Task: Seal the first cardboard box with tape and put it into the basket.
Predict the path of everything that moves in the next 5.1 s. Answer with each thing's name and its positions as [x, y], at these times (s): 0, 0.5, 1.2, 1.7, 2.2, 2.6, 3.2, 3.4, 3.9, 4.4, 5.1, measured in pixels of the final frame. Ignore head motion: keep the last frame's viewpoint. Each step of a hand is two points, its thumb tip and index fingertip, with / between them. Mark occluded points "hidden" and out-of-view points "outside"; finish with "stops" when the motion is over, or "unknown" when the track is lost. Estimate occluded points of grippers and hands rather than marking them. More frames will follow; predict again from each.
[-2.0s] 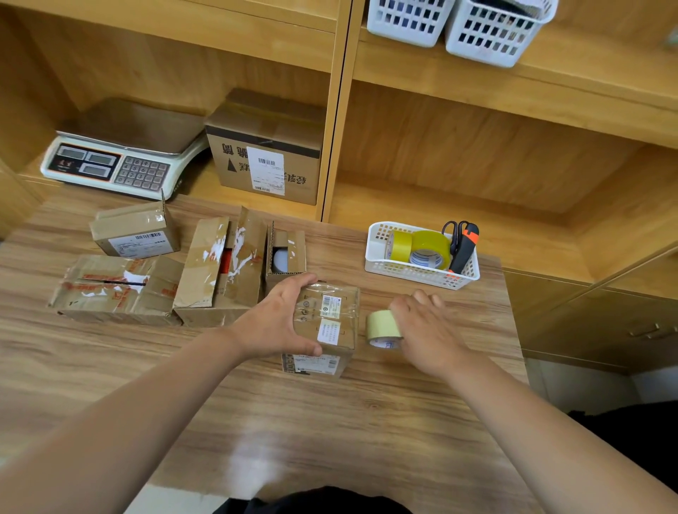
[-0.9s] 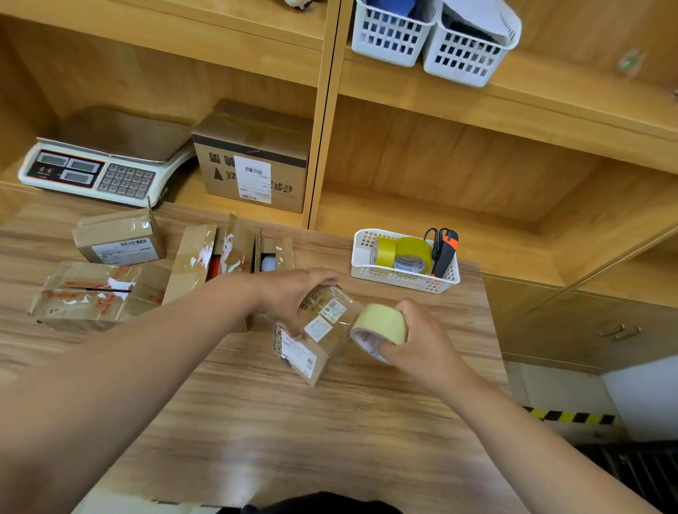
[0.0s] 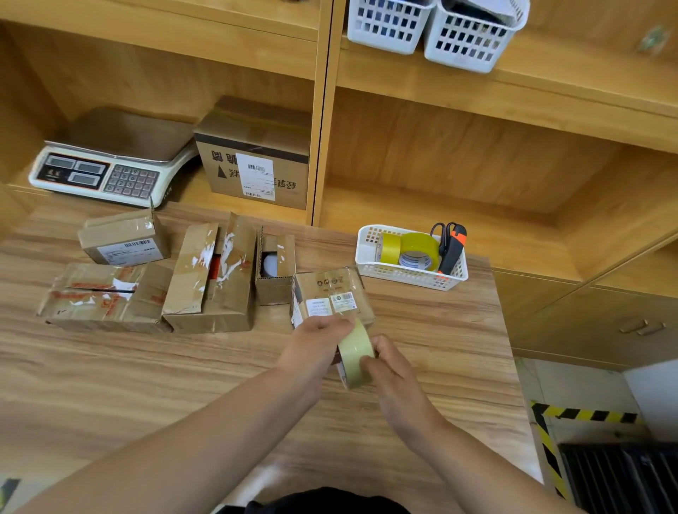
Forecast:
small taped cardboard box with white labels: [331, 300] [340, 309] [374, 328] stops
pale yellow tape roll: [354, 351] [332, 366] [314, 348] [347, 310] [348, 303] [346, 304] [348, 308] [349, 308] [347, 313] [337, 320] [329, 323]
orange and black utility knife: [452, 249] [452, 249] [452, 249] [452, 249] [449, 261] [447, 262] [450, 260] [455, 258] [476, 269] [457, 316] [433, 324]
left hand: [354, 319]/[356, 327] [346, 335]/[344, 332] [343, 333]/[348, 311] [371, 305]/[384, 290] [371, 301]/[385, 286] [367, 302]/[384, 288] [374, 304]/[383, 291] [377, 305]/[384, 292] [371, 307]/[375, 299] [356, 305]/[371, 302] [350, 306]/[365, 303]
right hand: [362, 359]/[356, 365] [355, 321]/[355, 269] [423, 296]/[419, 289] [457, 259]/[452, 256] [459, 247]/[447, 243] [457, 248]/[447, 241] [463, 245]/[456, 242] [479, 249]/[468, 240] [471, 279]/[469, 284] [456, 325]/[446, 311] [434, 319]/[428, 319]

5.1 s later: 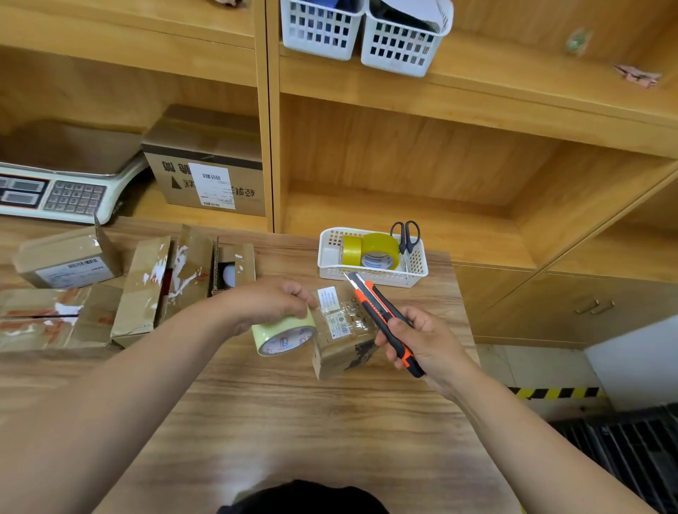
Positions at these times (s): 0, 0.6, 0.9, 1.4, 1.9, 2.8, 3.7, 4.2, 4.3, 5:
pale yellow tape roll: [283, 331] [286, 335] [282, 338] [276, 343] [281, 331] [277, 351] [277, 351] [277, 354] [279, 355] [265, 345]
orange and black utility knife: [385, 323] [371, 322] [355, 315] [385, 301] [389, 316] [360, 322] [339, 321] [347, 330] [352, 336] [363, 338]
left hand: [303, 312]/[319, 307] [315, 303]/[315, 308] [316, 308]/[307, 313] [310, 314]/[302, 318] [314, 303]/[309, 303] [310, 320]/[303, 319] [311, 318]/[302, 318] [311, 321]/[305, 319] [313, 321]/[305, 321] [287, 304]/[281, 308]
right hand: [385, 318]/[380, 319] [366, 322]/[365, 312] [350, 309]/[360, 314] [381, 286]/[378, 297] [390, 302]/[380, 312] [355, 327]/[358, 326] [351, 316]/[358, 325] [354, 324]/[365, 328] [354, 332]/[364, 331] [356, 309]/[354, 324]

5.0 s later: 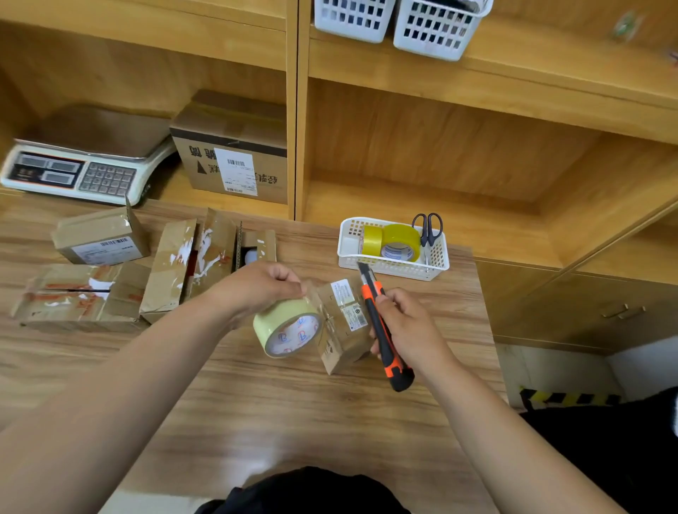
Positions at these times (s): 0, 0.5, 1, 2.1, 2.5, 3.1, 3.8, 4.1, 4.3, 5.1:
pale yellow tape roll: [287, 326] [285, 331] [301, 354] [412, 305] [431, 312] [444, 315] stops
orange and black utility knife: [383, 326] [337, 333] [348, 341] [438, 322] [449, 342] [446, 356] stops
left hand: [309, 289]/[303, 293] [309, 294]/[299, 298] [332, 306]/[314, 314] [338, 276]/[349, 270] [330, 286]/[343, 279] [335, 303]/[303, 276] [354, 360]/[320, 280] [357, 359]/[319, 280] [357, 342]/[323, 281] [355, 288]/[344, 298]
right hand: [377, 298]/[375, 312] [337, 336]/[321, 303] [347, 345]/[329, 308] [432, 330]/[436, 309] [447, 347]/[444, 333] [459, 343]/[455, 339] [352, 320]/[363, 285] [346, 321]/[361, 289] [345, 320]/[364, 285] [347, 316]/[379, 288]

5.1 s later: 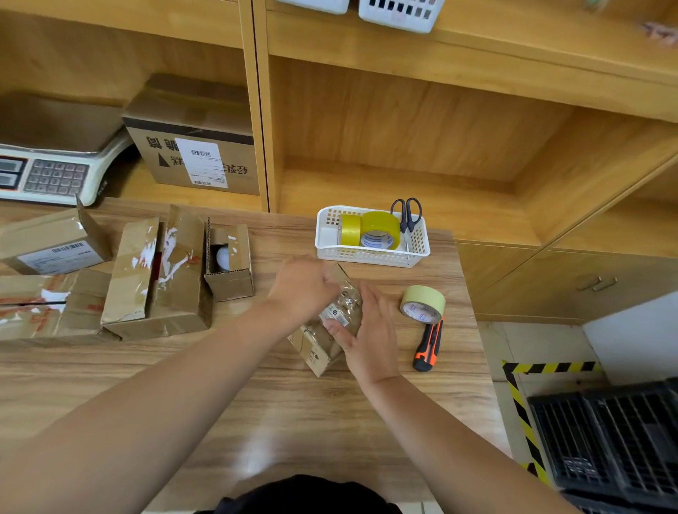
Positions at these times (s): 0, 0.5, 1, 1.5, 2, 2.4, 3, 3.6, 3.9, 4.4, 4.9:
small taped cardboard box with white labels: [328, 321] [327, 324] [319, 326] [324, 323] [321, 317] [324, 316] [318, 318] [325, 325] [324, 325] [298, 358] [315, 346]
left hand: [334, 284]/[323, 295] [337, 287]/[339, 288] [321, 281]/[327, 287] [325, 339]/[327, 272] [318, 344]/[319, 276] [314, 345]/[322, 275] [316, 345]/[320, 277] [316, 353]/[315, 281] [298, 324]/[308, 283] [293, 312]/[290, 275] [332, 387]/[277, 312]
right hand: [325, 314]/[359, 281] [319, 320]/[355, 284] [347, 291]/[343, 292] [350, 285]/[344, 291] [326, 324]/[327, 323] [307, 352]/[311, 310] [315, 322]/[341, 288] [309, 356]/[321, 306] [323, 321]/[321, 294] [317, 300]/[311, 292] [338, 307]/[339, 287]

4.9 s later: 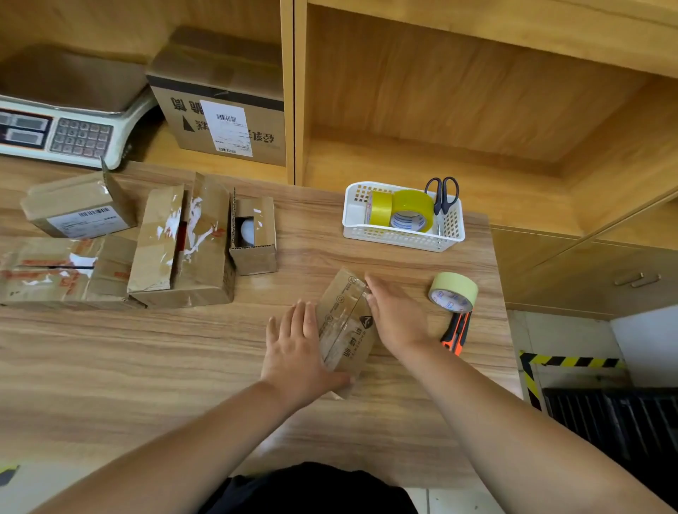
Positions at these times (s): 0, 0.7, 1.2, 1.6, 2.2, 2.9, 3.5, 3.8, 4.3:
left hand: [357, 374]/[304, 293] [348, 396]/[324, 317] [335, 390]/[335, 336] [336, 391]/[335, 356] [324, 368]/[334, 359] [319, 379]/[319, 377] [318, 384]/[313, 386] [319, 384]/[306, 384] [316, 379]/[328, 330]
right hand: [367, 292]/[368, 270] [342, 331]/[346, 289] [352, 333]/[347, 290] [355, 355]/[339, 323] [362, 330]/[363, 287] [346, 373]/[330, 347] [362, 310]/[358, 278] [345, 351]/[345, 319] [325, 395]/[362, 317]

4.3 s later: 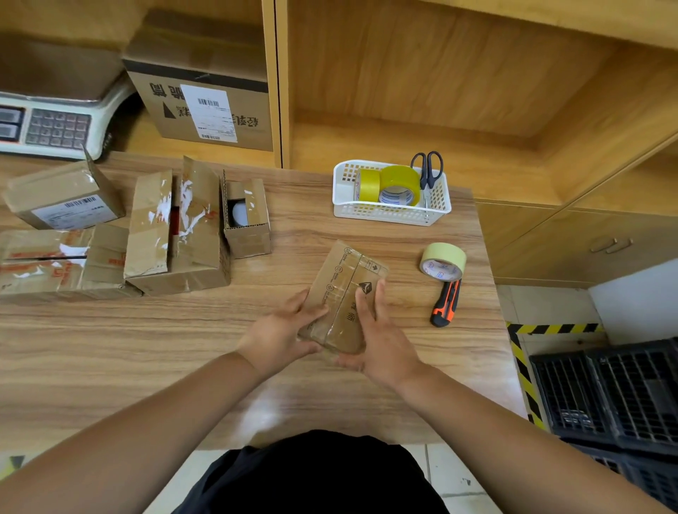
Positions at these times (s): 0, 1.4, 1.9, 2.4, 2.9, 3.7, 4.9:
small taped cardboard box with white labels: [343, 297] [357, 303] [358, 292] [358, 288] [356, 297] [352, 273] [336, 293]
left hand: [319, 346]/[327, 300] [361, 303]/[354, 249] [353, 329]/[358, 233] [364, 309]/[359, 244] [361, 253]/[349, 265] [344, 315]/[319, 241] [335, 284]/[309, 242]
right hand: [329, 359]/[360, 285] [358, 291]/[369, 267] [350, 313]/[376, 246] [352, 308]/[374, 260] [368, 253]/[383, 271] [358, 274]/[382, 247] [337, 280]/[374, 259]

